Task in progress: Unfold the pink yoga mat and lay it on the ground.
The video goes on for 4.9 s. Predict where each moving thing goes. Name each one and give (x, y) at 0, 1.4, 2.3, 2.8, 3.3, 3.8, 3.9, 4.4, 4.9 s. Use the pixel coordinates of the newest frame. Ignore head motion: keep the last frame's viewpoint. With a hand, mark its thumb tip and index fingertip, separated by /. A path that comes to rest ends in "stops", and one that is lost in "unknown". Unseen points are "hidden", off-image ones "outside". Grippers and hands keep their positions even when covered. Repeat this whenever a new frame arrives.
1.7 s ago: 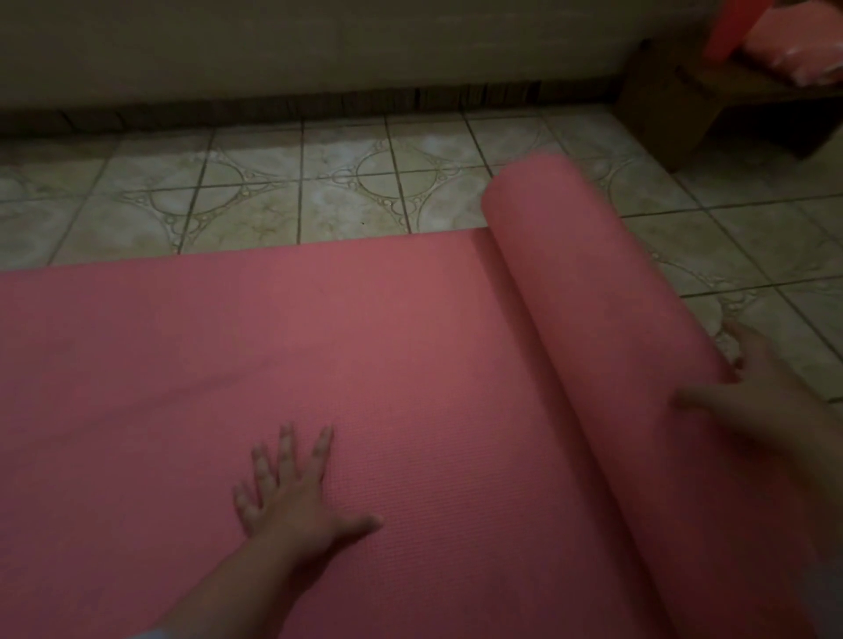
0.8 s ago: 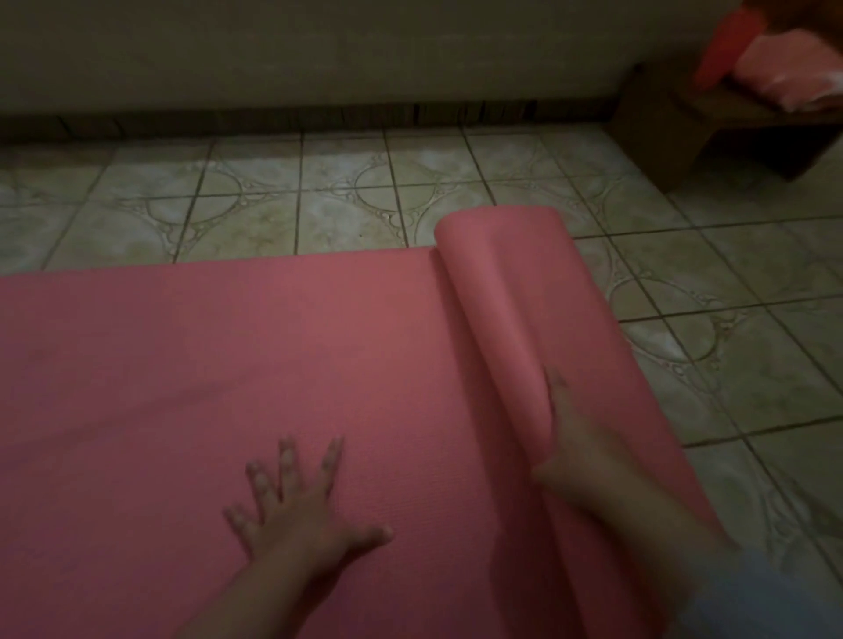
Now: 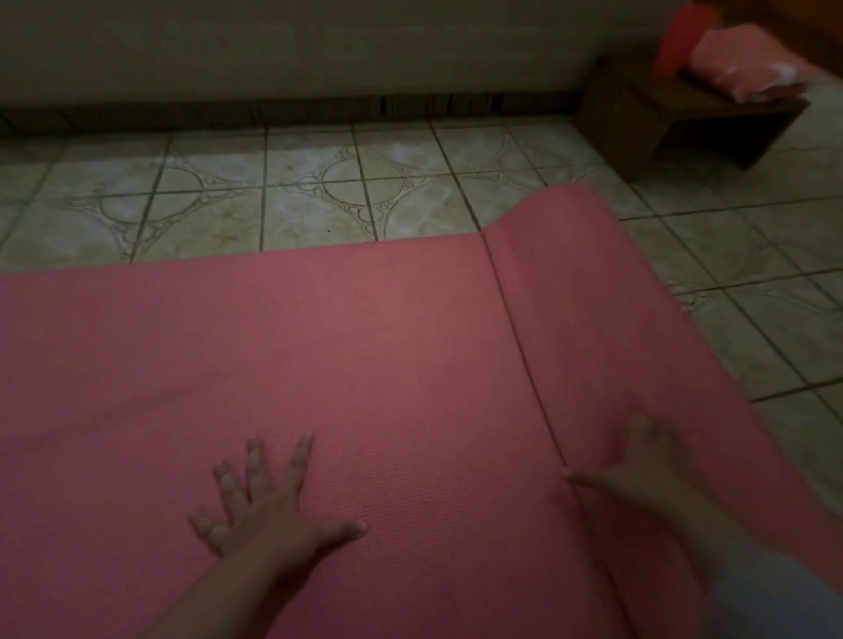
pink yoga mat: (356, 422) (391, 426) (402, 414) (326, 445) (335, 436) (338, 434) (336, 434) (324, 441) (311, 440)
left hand: (371, 524)/(296, 430) (545, 508)/(510, 423) (365, 492)/(314, 422) (275, 515)/(206, 447) (361, 494)/(297, 431) (342, 513)/(266, 426) (341, 515)/(266, 426) (296, 555)/(210, 465) (289, 537)/(218, 460)
right hand: (561, 475)/(637, 400) (782, 404)/(775, 374) (498, 476)/(536, 413) (386, 508)/(406, 415) (474, 484)/(484, 392) (487, 493)/(522, 389) (483, 495)/(519, 390) (446, 544)/(495, 415) (436, 533)/(476, 405)

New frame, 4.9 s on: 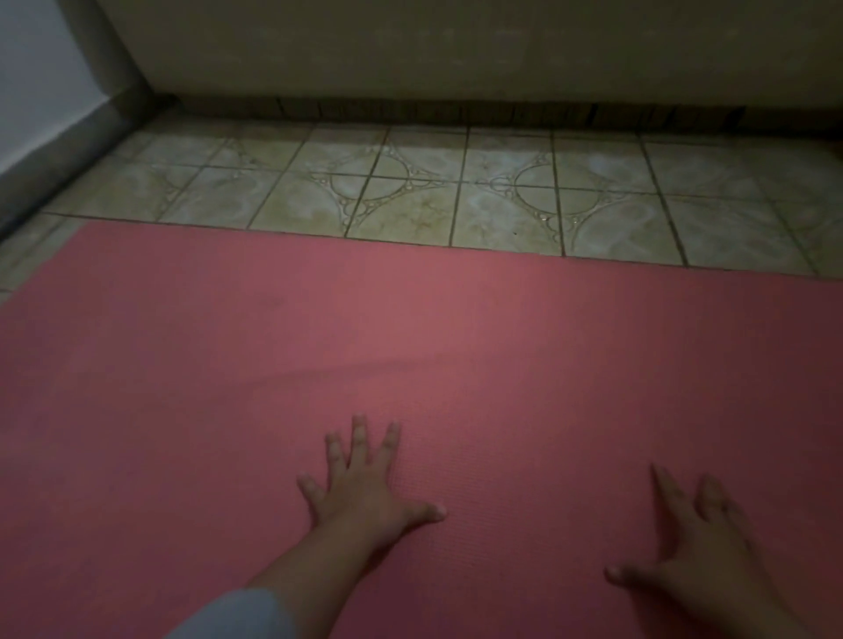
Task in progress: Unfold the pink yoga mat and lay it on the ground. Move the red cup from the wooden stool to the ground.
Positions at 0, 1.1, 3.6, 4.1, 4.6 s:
pink yoga mat: (461, 428) (475, 430) outside stops
left hand: (445, 512)/(393, 419) (460, 497)/(394, 412) unknown
right hand: (597, 574)/(660, 455) (615, 542)/(669, 447) unknown

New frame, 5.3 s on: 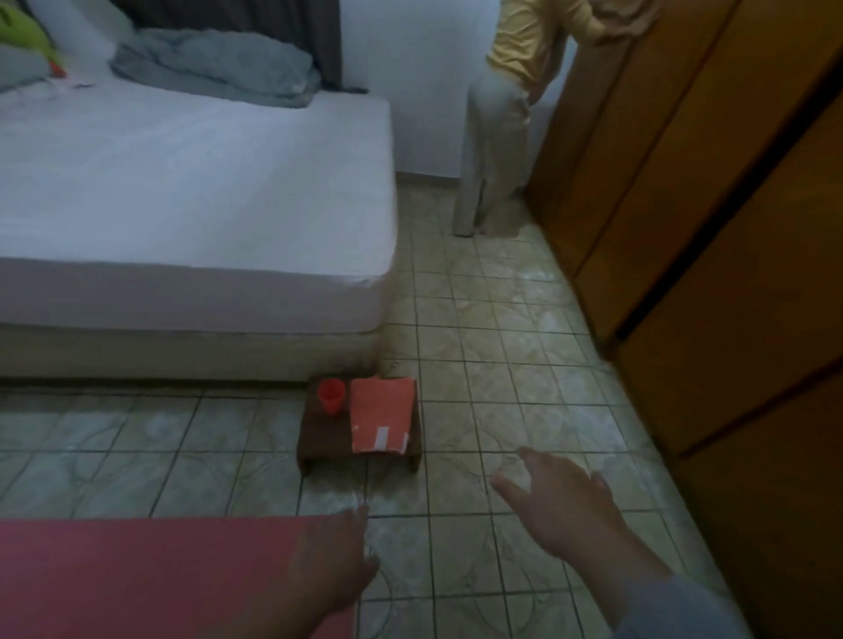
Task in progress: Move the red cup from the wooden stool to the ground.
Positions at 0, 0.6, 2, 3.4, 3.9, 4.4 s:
red plastic cup: (331, 395) (331, 395) (328, 396) hidden hidden (259, 428)
left hand: (377, 559)/(367, 504) (412, 363)/(390, 338) (347, 406)/(312, 385) unknown
right hand: (490, 468)/(517, 444) (460, 381)/(470, 365) (365, 408)/(376, 378) (363, 409)/(372, 382) unknown

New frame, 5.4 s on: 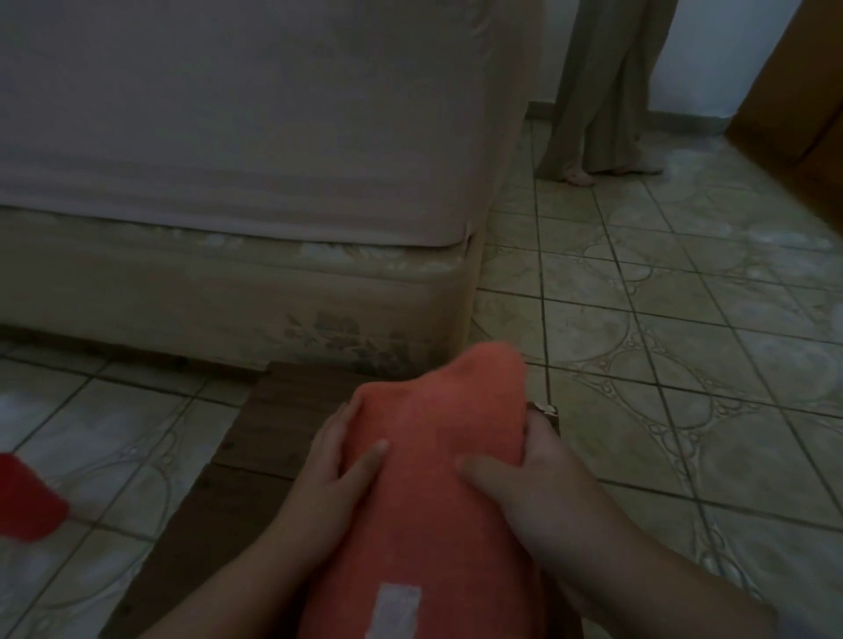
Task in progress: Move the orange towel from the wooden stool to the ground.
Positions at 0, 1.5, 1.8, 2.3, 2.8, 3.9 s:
folded orange towel: (428, 501) (444, 502) (446, 503) (427, 494) (417, 502) (411, 501)
left hand: (382, 442)/(365, 390) (364, 419)/(403, 413) (404, 449)/(420, 436) (405, 421)/(366, 360) (387, 515)/(358, 417) (366, 506)/(355, 381)
right hand: (445, 462)/(468, 423) (503, 405)/(491, 398) (498, 403)/(504, 376) (487, 403)/(485, 400) (464, 436)/(470, 438) (462, 483)/(513, 429)

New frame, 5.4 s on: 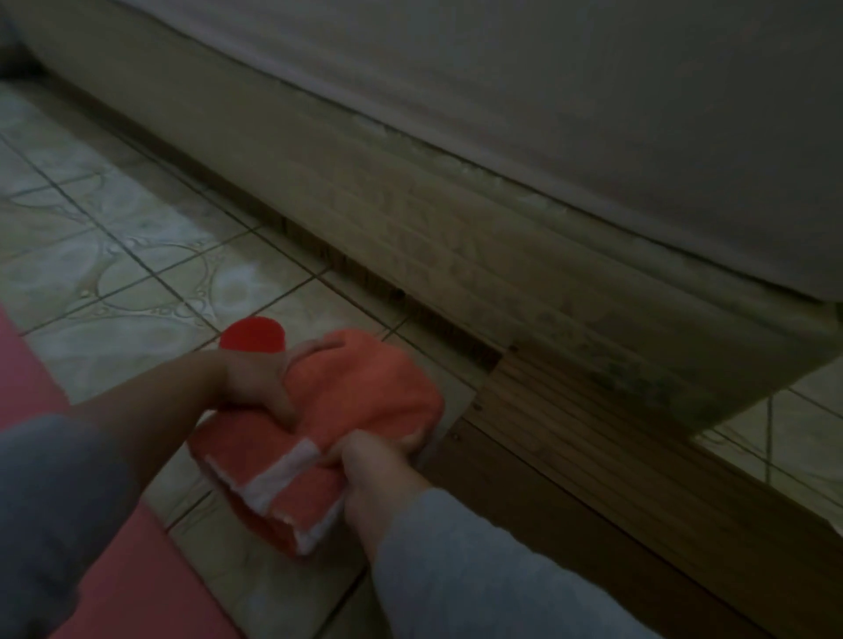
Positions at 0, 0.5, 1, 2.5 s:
folded orange towel: hidden hidden (344, 457) (390, 429)

